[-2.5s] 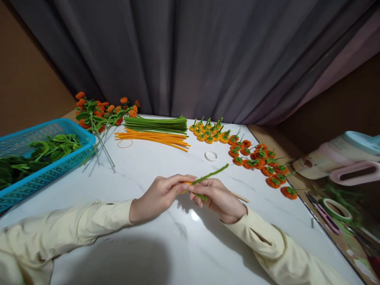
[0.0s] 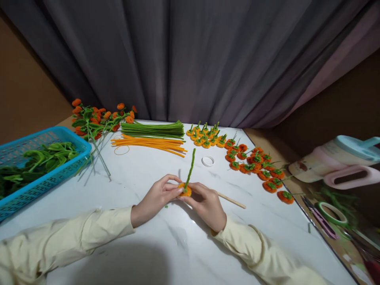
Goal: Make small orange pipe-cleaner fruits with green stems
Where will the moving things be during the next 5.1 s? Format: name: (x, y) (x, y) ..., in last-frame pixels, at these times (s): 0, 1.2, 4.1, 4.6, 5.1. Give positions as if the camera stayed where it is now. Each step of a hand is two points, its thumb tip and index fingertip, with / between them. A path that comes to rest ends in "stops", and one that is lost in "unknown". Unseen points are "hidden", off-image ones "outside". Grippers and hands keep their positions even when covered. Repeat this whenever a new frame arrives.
orange pipe-cleaner fruit with green stem: (185, 188) (181, 186) (174, 178) stops
thin wooden stick tool: (224, 197) (224, 197) (224, 197) (228, 198) (232, 199)
left hand: (186, 188)/(180, 184) (182, 185)/(182, 185) (172, 177)/(179, 177) (175, 178)/(178, 177) (173, 184)/(179, 180)
right hand: (181, 196)/(182, 187) (191, 185)/(185, 183) unknown

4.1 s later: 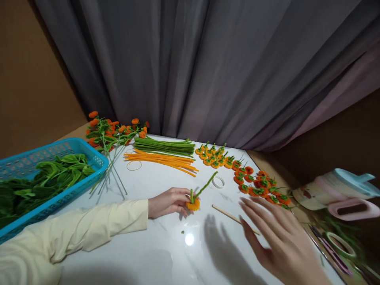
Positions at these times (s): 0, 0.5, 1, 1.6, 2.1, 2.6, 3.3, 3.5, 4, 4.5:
thin wooden stick tool: (235, 219) (241, 222) (249, 225) (244, 223) (240, 227) hidden hidden hidden (224, 232) (222, 239)
left hand: (192, 201)/(197, 200) (194, 203)/(195, 201) (190, 207)/(194, 203) (190, 205)/(192, 201) (190, 202)/(192, 200) (188, 202)/(192, 200) (188, 205)/(193, 203) (188, 208)/(195, 203) (192, 219)/(201, 198) (191, 215)/(198, 207)

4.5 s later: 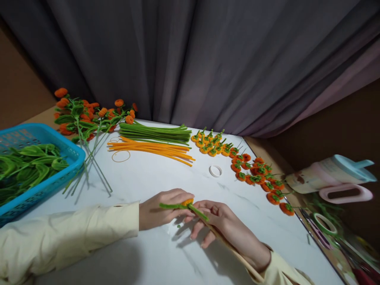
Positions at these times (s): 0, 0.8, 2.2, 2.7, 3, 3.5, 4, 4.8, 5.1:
thin wooden stick tool: (226, 243) (238, 258) (230, 254) (208, 201) (248, 223) (248, 230) stops
left hand: (189, 211)/(196, 202) (186, 207)/(199, 201) (186, 207)/(197, 204) (189, 193)/(192, 196) (192, 195)/(193, 199) (193, 198)/(196, 202) (194, 203)/(196, 206) (187, 208)/(198, 200) (185, 210)/(199, 201)
right hand: (194, 208)/(190, 214) (198, 210)/(195, 221) (195, 211)/(191, 217) (211, 206)/(207, 205) (214, 210)/(203, 205) (200, 211)/(192, 211) (202, 212)/(193, 212) (196, 209)/(197, 216) (193, 209)/(195, 215)

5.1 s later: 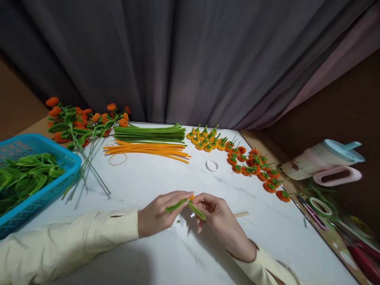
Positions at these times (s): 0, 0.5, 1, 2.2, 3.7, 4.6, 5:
orange pipe-cleaner fruit with green stem: (190, 201) (189, 205) (189, 207) (197, 209) (196, 210) stops
left hand: (182, 205)/(195, 195) (192, 197)/(192, 198) (194, 199)/(193, 199) (197, 197)/(195, 206) (198, 209)/(205, 209) (198, 210)/(200, 207) (199, 213)/(200, 210)
right hand: (188, 203)/(192, 209) (196, 204)/(194, 210) (200, 207)/(191, 210) (210, 211)/(199, 208) (212, 212)/(204, 216) (206, 209)/(203, 217) (203, 208)/(204, 217)

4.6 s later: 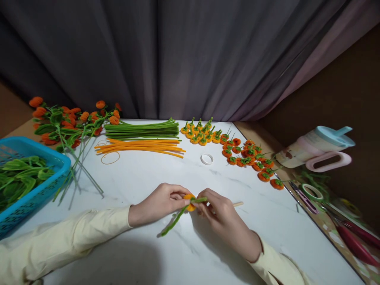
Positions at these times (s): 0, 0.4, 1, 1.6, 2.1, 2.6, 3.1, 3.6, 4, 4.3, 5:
orange pipe-cleaner fruit with green stem: (190, 203) (190, 205) (190, 202) (187, 202) (187, 199) (186, 200) (187, 199) (188, 201) (189, 203) (189, 200) (184, 195)
thin wooden stick tool: (236, 204) (236, 204) (236, 204) (236, 204) (236, 204) (236, 204) (236, 204) (236, 204) (236, 204) (236, 204) (207, 216)
left hand: (191, 203)/(194, 200) (192, 205)/(194, 203) (191, 204)/(191, 197) (189, 195)/(194, 195) (190, 191)/(187, 191) (190, 193)/(191, 193) (188, 192)/(190, 191) (188, 203)/(190, 194) (191, 207)/(197, 200) (190, 203)/(194, 195) (190, 202)/(187, 191)
right hand: (200, 201)/(197, 209) (197, 200)/(198, 209) (200, 200)/(195, 202) (199, 200)/(190, 200) (198, 202)/(195, 207) (195, 209)/(195, 215) (196, 211)/(193, 215) (204, 201)/(199, 204) (206, 202)/(200, 205) (205, 204)/(201, 209) (218, 219)/(209, 221)

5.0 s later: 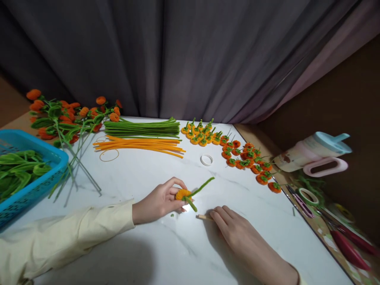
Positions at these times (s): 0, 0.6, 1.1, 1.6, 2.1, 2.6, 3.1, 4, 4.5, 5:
orange pipe-cleaner fruit with green stem: (184, 196) (183, 199) (182, 201) (184, 203) (183, 202) (184, 198) (183, 195) (182, 184) stops
thin wooden stick tool: (205, 218) (211, 236) (212, 242) (212, 244) (201, 218) (193, 205) (191, 201) (212, 221) (206, 218) (201, 213)
left hand: (190, 203)/(186, 192) (186, 207)/(188, 198) (186, 207)/(184, 200) (189, 209)/(182, 202) (189, 205)/(191, 195) (186, 194)/(185, 191) (187, 198)/(185, 190) (185, 187)/(188, 193) (186, 189)/(193, 187) (187, 190)/(187, 192)
right hand: (216, 221)/(208, 222) (196, 207)/(185, 199) (192, 209)/(183, 200) (191, 212)/(184, 199) (196, 215)/(183, 205) (202, 218)/(184, 195) (203, 216)/(183, 195) (193, 196)/(190, 211) (192, 197)/(190, 215) (191, 198)/(188, 215)

